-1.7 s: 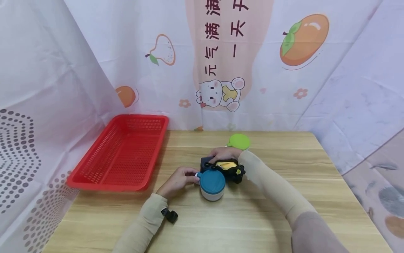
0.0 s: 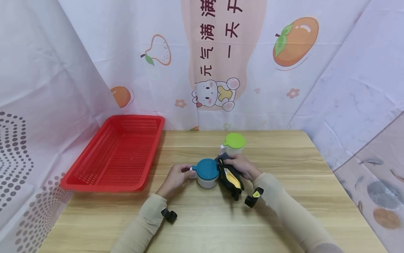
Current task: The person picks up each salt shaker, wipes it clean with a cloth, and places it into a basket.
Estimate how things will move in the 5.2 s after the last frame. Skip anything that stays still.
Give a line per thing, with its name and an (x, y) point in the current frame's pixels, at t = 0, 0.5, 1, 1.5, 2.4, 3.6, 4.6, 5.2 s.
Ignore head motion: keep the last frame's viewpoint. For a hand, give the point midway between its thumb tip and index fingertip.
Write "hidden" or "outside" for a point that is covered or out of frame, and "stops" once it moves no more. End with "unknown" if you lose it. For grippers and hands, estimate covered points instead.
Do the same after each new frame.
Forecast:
dark gray and yellow cloth: (230, 177) (228, 181) (226, 184) (226, 185) (224, 187) (220, 193) (205, 198) (193, 199)
right hand: (221, 163) (223, 167) (223, 170) (223, 171) (223, 173) (219, 179) (210, 185) (197, 185)

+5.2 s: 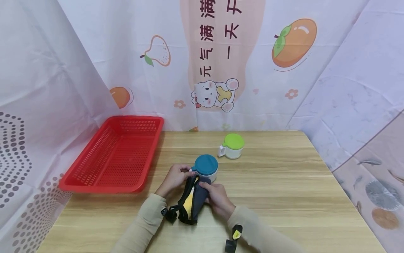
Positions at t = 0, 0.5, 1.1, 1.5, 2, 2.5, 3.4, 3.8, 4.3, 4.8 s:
dark gray and yellow cloth: (193, 200) (192, 201) (203, 204) (214, 204) (224, 201) (230, 191) (232, 190) (235, 185) (238, 180) (239, 175)
right hand: (197, 186) (196, 186) (204, 188) (212, 188) (220, 185) (227, 175) (227, 176) (230, 170) (233, 167) (235, 163)

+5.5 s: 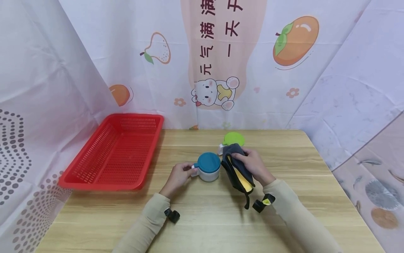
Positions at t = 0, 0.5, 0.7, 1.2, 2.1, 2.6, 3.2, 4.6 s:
dark gray and yellow cloth: (237, 169) (236, 166) (235, 165) (230, 163) (223, 170) (224, 171) (222, 169) (213, 164)
right hand: (232, 156) (228, 151) (227, 149) (218, 151) (212, 162) (211, 164) (206, 166) (197, 160)

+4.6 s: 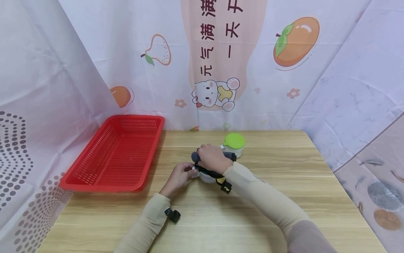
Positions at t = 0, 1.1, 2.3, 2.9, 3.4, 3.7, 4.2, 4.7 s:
dark gray and yellow cloth: (213, 164) (229, 167) (231, 171) (231, 171) (230, 173) (229, 173) (225, 174) (221, 173)
right hand: (198, 161) (214, 160) (217, 161) (218, 163) (217, 167) (214, 170) (208, 171) (204, 171)

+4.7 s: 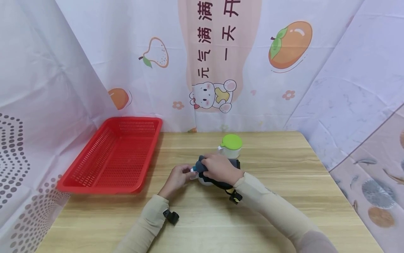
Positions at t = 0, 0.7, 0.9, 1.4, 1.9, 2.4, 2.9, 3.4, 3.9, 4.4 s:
dark gray and yellow cloth: (218, 173) (211, 169) (211, 167) (213, 166) (219, 165) (224, 167) (228, 171) (230, 175) (232, 179) (237, 178)
right hand: (202, 171) (196, 166) (196, 164) (197, 161) (203, 158) (209, 160) (213, 163) (215, 166) (218, 168) (226, 168)

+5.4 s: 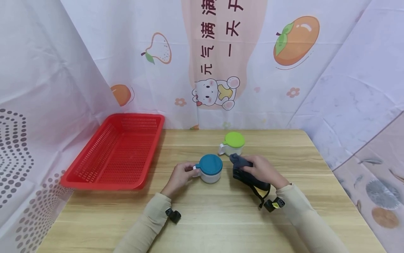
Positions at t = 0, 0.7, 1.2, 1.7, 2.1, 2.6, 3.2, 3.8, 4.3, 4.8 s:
salt shaker with blue lid: (211, 169) (210, 168) (210, 168) (209, 166) (208, 163) (206, 156) (201, 150) (193, 142) (181, 132) (170, 125)
dark gray and yellow cloth: (250, 176) (250, 176) (252, 178) (253, 178) (253, 178) (254, 178) (256, 179) (257, 180) (260, 180) (260, 180)
left hand: (197, 170) (197, 171) (197, 169) (196, 167) (194, 164) (192, 158) (187, 152) (178, 144) (164, 133) (153, 127)
right hand: (239, 165) (240, 167) (241, 168) (241, 168) (242, 168) (243, 168) (244, 169) (245, 170) (249, 169) (250, 169)

